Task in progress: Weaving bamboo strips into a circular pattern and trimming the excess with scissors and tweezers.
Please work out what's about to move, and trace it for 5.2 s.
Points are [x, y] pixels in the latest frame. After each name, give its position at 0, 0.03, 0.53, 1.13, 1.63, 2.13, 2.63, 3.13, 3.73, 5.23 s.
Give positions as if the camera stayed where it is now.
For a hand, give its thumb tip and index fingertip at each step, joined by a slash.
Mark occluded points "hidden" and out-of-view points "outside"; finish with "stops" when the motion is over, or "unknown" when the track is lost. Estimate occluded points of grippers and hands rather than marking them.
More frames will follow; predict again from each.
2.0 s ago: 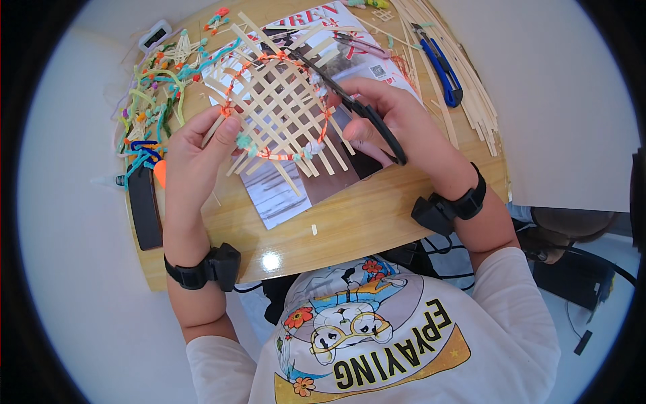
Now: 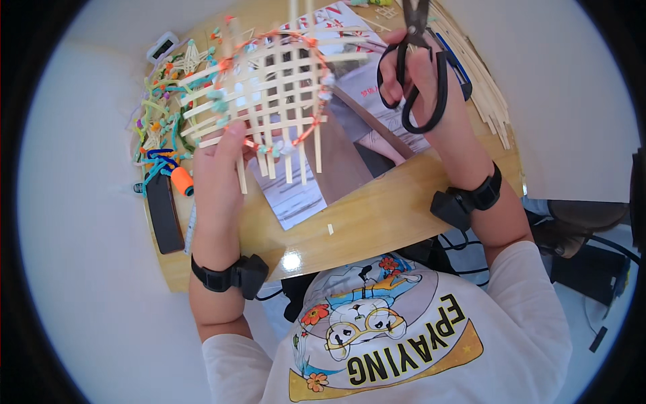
round woven bamboo lattice: [273, 93] [263, 90] [272, 90] [285, 96] [282, 94] [283, 93] [283, 95] [289, 98] stops
black scissors: [415, 53] [411, 56] [360, 103] [364, 100] [361, 97] [359, 98] [357, 100] [364, 97] stops
left hand: [241, 125]/[252, 118] [231, 123]/[244, 117] [236, 130]/[251, 123] [249, 133]/[261, 122] [244, 129]/[260, 118] [251, 129]/[265, 117] [242, 126]/[262, 115] [254, 130]/[270, 116] [254, 129]/[270, 119] [256, 129]/[276, 119]
right hand: [399, 55]/[388, 44] [403, 53]/[388, 44] [364, 127]/[331, 100] [365, 112]/[335, 95] [355, 118]/[336, 100] [337, 123]/[340, 103] [338, 127]/[341, 112] [362, 113]/[339, 100] [364, 108]/[339, 96] [345, 115]/[340, 99]

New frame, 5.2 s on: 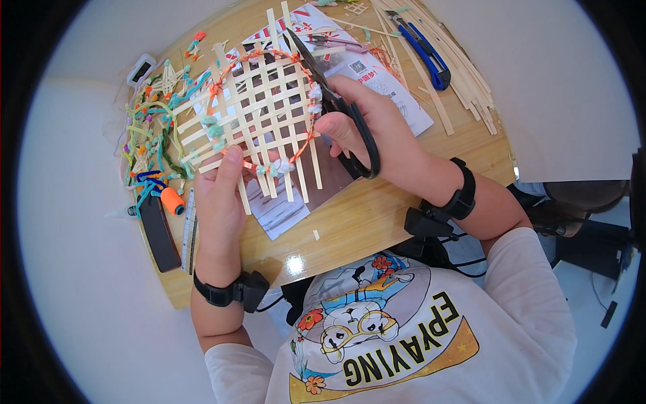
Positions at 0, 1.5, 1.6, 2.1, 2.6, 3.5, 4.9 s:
round woven bamboo lattice: [263, 110] [274, 93] [263, 89] [218, 86] [242, 89] [236, 90] [237, 94]
black scissors: [332, 100] [367, 74] [362, 75] [326, 111] [328, 109] [328, 110] [325, 102]
left hand: [230, 146]/[251, 133] [265, 145]/[272, 132] [248, 141]/[261, 124] [198, 140]/[209, 118] [222, 144]/[226, 120] [219, 147]/[221, 123] [214, 142]/[221, 124]
right hand: [311, 123]/[311, 105] [329, 90]/[332, 68] [322, 94]/[327, 72] [317, 144]/[306, 108] [323, 126]/[304, 102] [310, 128]/[309, 125] [316, 122]/[307, 110]

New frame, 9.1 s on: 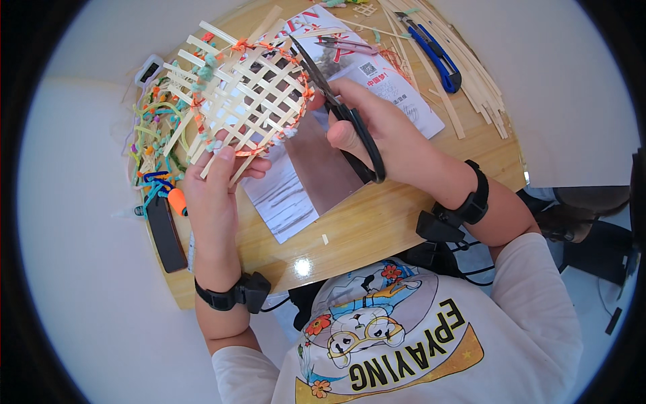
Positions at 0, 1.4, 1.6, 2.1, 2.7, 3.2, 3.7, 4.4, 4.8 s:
round woven bamboo lattice: [251, 97] [260, 102] [258, 103] [253, 100] [261, 107] [264, 109] [263, 109] [262, 106] [255, 106]
left hand: [224, 146]/[234, 130] [232, 147]/[241, 129] [229, 147]/[241, 131] [220, 144]/[233, 126] [224, 147]/[235, 132] [228, 149]/[242, 133] [226, 149]/[242, 136] [212, 156]/[242, 132] [209, 164]/[234, 135]
right hand: [331, 132]/[318, 111] [314, 135]/[322, 113] [315, 136]/[325, 115] [319, 138]/[317, 110] [320, 131]/[321, 105] [326, 126]/[319, 101] [314, 138]/[320, 115] [314, 142]/[317, 112] [312, 143]/[321, 115]

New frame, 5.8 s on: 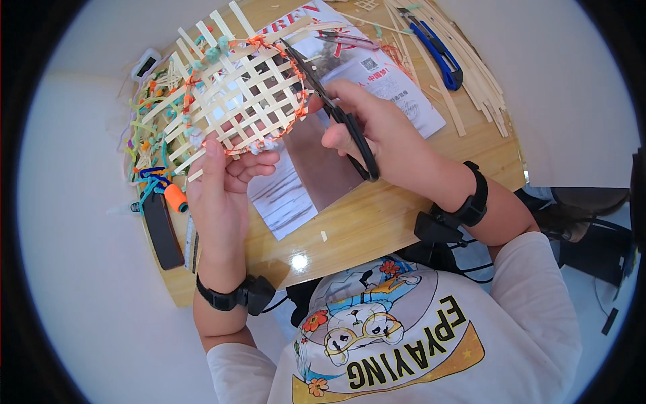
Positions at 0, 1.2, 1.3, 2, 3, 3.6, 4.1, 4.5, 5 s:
round woven bamboo lattice: [246, 96] [258, 104] [258, 104] [257, 103] [262, 105] [262, 106] [265, 112] [271, 111] [274, 110]
black scissors: [332, 108] [335, 107] [335, 107] [336, 107] [336, 107] [337, 105] [337, 108] [341, 107] [345, 103]
left hand: [202, 141]/[244, 127] [219, 142]/[253, 140] [220, 142]/[254, 141] [215, 141]/[255, 139] [224, 142]/[258, 142] [223, 143]/[258, 141] [224, 145]/[252, 144] [230, 147]/[260, 148] [238, 145]/[269, 149]
right hand: [314, 143]/[320, 110] [315, 141]/[319, 109] [315, 141]/[319, 108] [315, 141]/[324, 115] [316, 136]/[322, 105] [316, 137]/[327, 111] [334, 135]/[317, 110] [334, 131]/[314, 104] [332, 122]/[318, 103]

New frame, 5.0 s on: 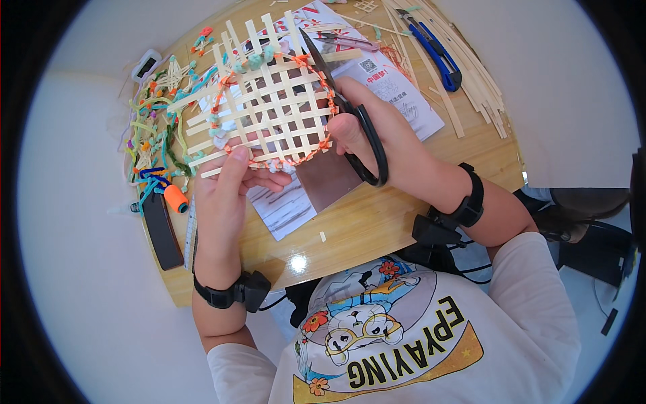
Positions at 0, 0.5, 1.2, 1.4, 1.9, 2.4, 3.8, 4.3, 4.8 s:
round woven bamboo lattice: [275, 111] [272, 109] [267, 112] [268, 114] [260, 109] [279, 108] [307, 150] stops
black scissors: [344, 105] [341, 106] [339, 108] [338, 110] [342, 98] [344, 77] [352, 72] stops
left hand: [238, 146]/[269, 150] [235, 146]/[267, 150] [227, 145]/[258, 150] [229, 145]/[257, 148] [225, 143]/[255, 144] [244, 136]/[272, 138] [288, 187]/[271, 129] [286, 190]/[273, 135] [274, 186]/[270, 139]
right hand: [332, 123]/[317, 104] [317, 133]/[322, 105] [317, 136]/[327, 121] [326, 137]/[320, 115] [331, 128]/[324, 96] [357, 81]/[352, 54] [352, 153]/[313, 112] stops

